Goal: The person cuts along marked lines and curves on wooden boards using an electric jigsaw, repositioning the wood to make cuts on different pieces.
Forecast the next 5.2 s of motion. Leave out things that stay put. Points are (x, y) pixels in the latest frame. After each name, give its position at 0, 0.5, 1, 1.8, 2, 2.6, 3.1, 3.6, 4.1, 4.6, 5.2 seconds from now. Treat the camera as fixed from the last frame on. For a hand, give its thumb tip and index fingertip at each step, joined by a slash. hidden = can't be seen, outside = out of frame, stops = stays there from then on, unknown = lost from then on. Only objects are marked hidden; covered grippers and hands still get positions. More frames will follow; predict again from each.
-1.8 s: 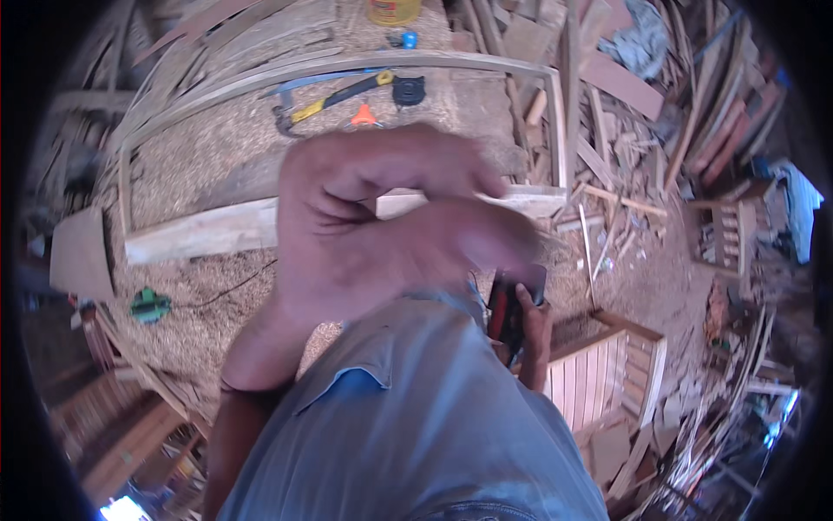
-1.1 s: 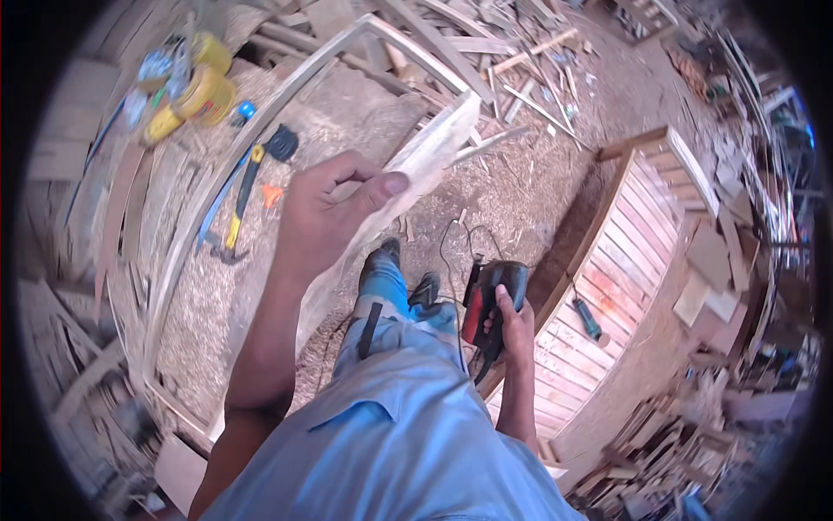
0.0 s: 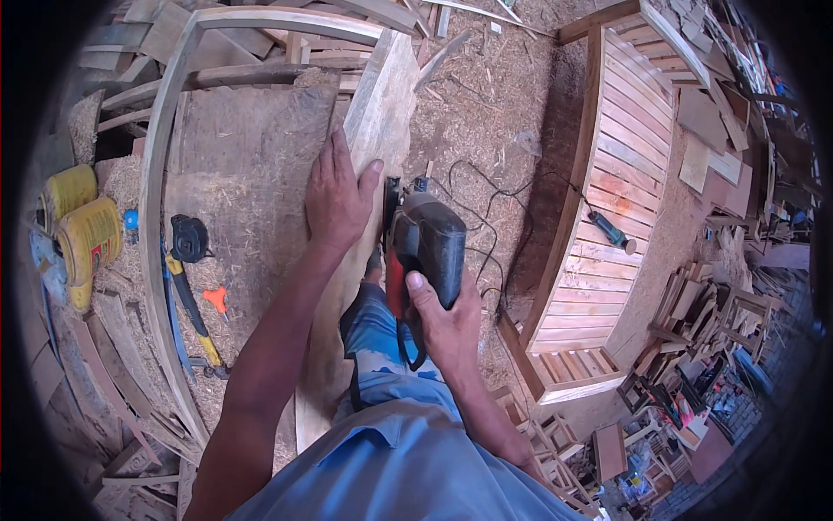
black and red electric jigsaw: (424, 254) (431, 243) (430, 246) (435, 244) (434, 243) (430, 239) (431, 235) (432, 229) (440, 225) (443, 224) (442, 285)
left hand: (378, 165)/(332, 127) (387, 189)/(335, 131) (382, 191)/(334, 134) (384, 196)/(338, 136) (384, 195)/(337, 137) (377, 192)/(330, 140) (374, 194)/(328, 143) (373, 194)/(329, 143) (372, 199)/(332, 146) (373, 197)/(334, 143) (358, 170)/(338, 126)
right hand: (411, 274)/(422, 264) (417, 271)/(423, 264) (411, 281)/(425, 266) (422, 284)/(436, 264) (416, 286)/(433, 260) (415, 291)/(434, 257) (421, 284)/(435, 260) (427, 284)/(441, 259) (440, 279)/(451, 257) (446, 276)/(457, 253) (431, 320)/(447, 298)

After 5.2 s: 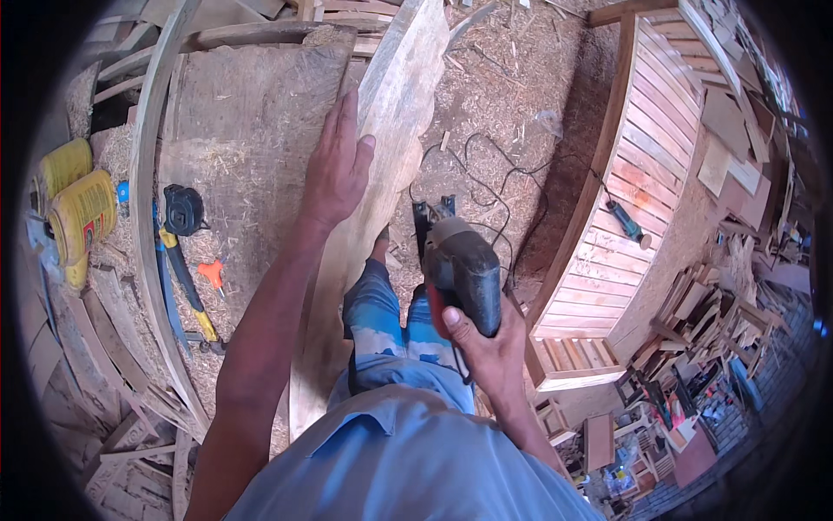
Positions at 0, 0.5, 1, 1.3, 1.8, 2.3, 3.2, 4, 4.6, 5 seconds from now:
black and red electric jigsaw: (458, 271) (417, 283) (409, 279) (413, 279) (414, 276) (412, 272) (421, 264) (437, 258) (400, 339) (373, 340)
left hand: (372, 137)/(353, 89) (377, 197)/(341, 138) (381, 204)/(339, 138) unknown
right hand: (443, 311)/(461, 285) (391, 320)/(404, 303) (386, 315)/(395, 301) (385, 320)/(402, 300) (386, 322)/(405, 302) (381, 323)/(408, 298) (405, 321)/(424, 291) (425, 301)/(441, 282) (385, 373)/(396, 353) (348, 367)/(361, 352)

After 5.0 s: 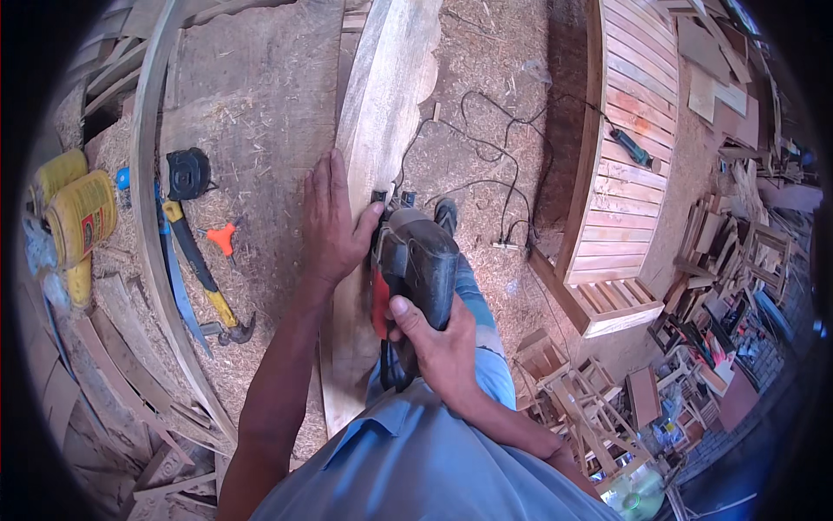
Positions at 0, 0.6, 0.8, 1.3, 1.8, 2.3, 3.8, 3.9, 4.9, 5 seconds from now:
black and red electric jigsaw: (415, 264) (411, 261) (411, 261) (406, 257) (402, 256) (407, 247) (435, 269) (430, 271) (378, 262) (375, 265)
right hand: (392, 299)/(402, 287) (383, 307)/(401, 292) (382, 309)/(405, 287) (375, 313)/(407, 281) (383, 314)/(408, 289) (399, 312)/(421, 280) (487, 282)/(451, 249) (483, 283)/(442, 251) (413, 249)/(375, 247) (411, 253)/(376, 249)

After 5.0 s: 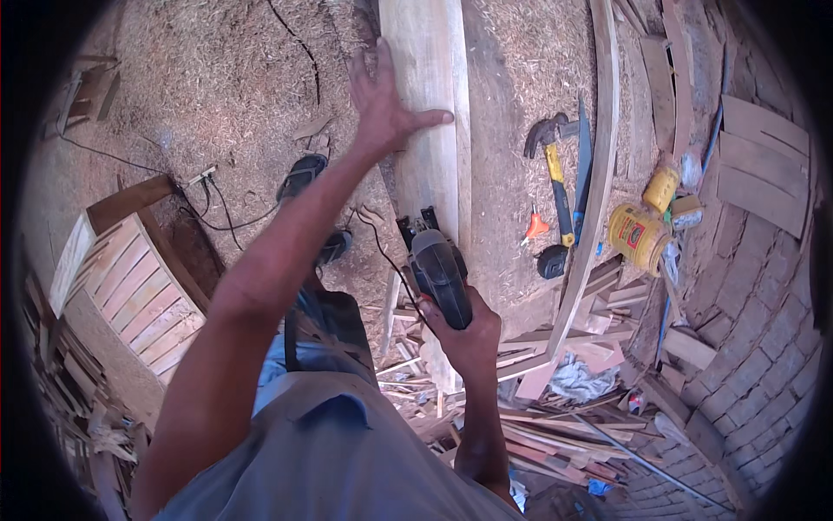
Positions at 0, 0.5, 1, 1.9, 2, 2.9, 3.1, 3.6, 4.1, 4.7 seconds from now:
black and red electric jigsaw: (437, 270) (435, 270) (437, 268) (427, 265) (428, 265) (415, 261) (414, 259) (416, 258) (418, 258) (428, 253)
left hand: (452, 119)/(385, 40) (435, 92)/(411, 78) stops
right hand: (424, 305)/(444, 289) (423, 305)/(444, 292) (424, 303)/(446, 294) (412, 297)/(432, 290) (410, 296)/(429, 291) (392, 292)/(419, 286) (390, 290)/(416, 285) (391, 290)/(417, 282) (396, 296)/(427, 276) (410, 294)/(437, 277)

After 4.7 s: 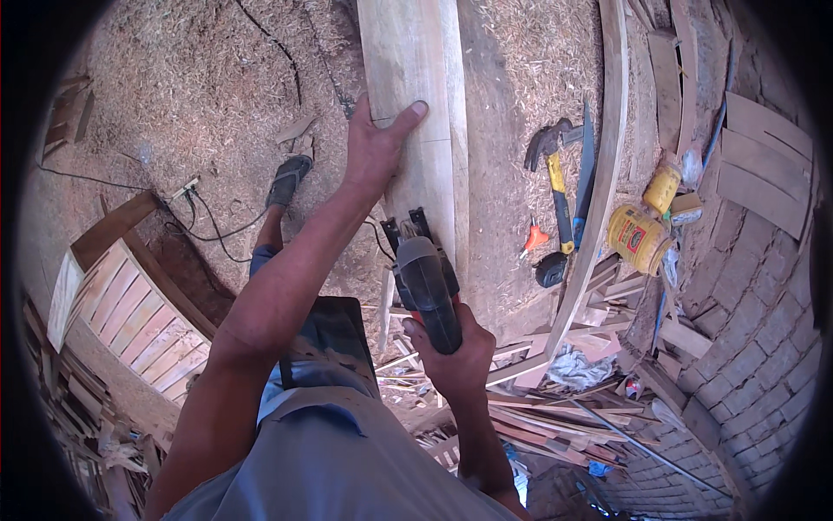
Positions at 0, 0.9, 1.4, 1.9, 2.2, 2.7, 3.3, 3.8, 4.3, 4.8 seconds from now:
black and red electric jigsaw: (426, 281) (428, 275) (430, 271) (427, 269) (422, 268) (418, 268) (412, 267) (404, 265) (399, 264) (395, 260)
left hand: (424, 105)/(399, 90) (425, 106)/(400, 90) (426, 106)/(402, 94) (427, 107)/(400, 90) (427, 106)/(404, 93) (429, 110)/(407, 99) (429, 111)/(410, 102) (426, 110)/(409, 106) (423, 114)/(409, 110) (421, 117)/(408, 115)
right hand: (409, 325)/(436, 305) (418, 321)/(446, 291) (419, 320)/(447, 287) (416, 317)/(440, 293) (410, 315)/(434, 297) (403, 313)/(425, 297) (394, 309)/(419, 295) (382, 306)/(407, 295) (374, 303)/(397, 296) (361, 299)/(402, 278)

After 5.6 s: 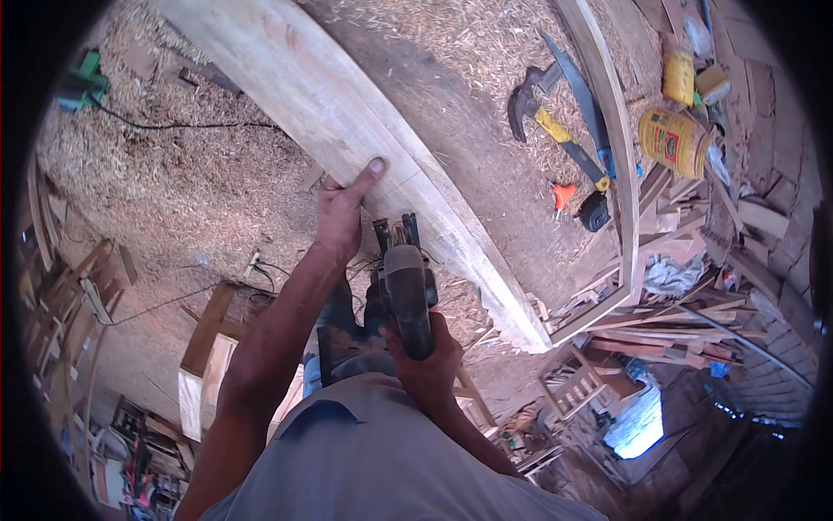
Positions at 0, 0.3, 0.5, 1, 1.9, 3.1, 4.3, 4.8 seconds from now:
black and red electric jigsaw: (406, 287) (396, 287) (393, 287) (395, 283) (418, 281) (441, 257) stops
left hand: (379, 163)/(377, 154) (376, 165)/(372, 156) (374, 163)/(371, 156) (376, 163)/(372, 155) (312, 90)/(306, 96) (337, 80)/(314, 87) (335, 83)/(308, 95) (336, 84)/(309, 98)
right hand: (389, 331)/(410, 316) (372, 332)/(397, 321) (366, 331)/(393, 322) (362, 323)/(391, 314) (405, 321)/(428, 300) (448, 302)/(465, 269) (444, 302)/(460, 262) (441, 302)/(455, 267)

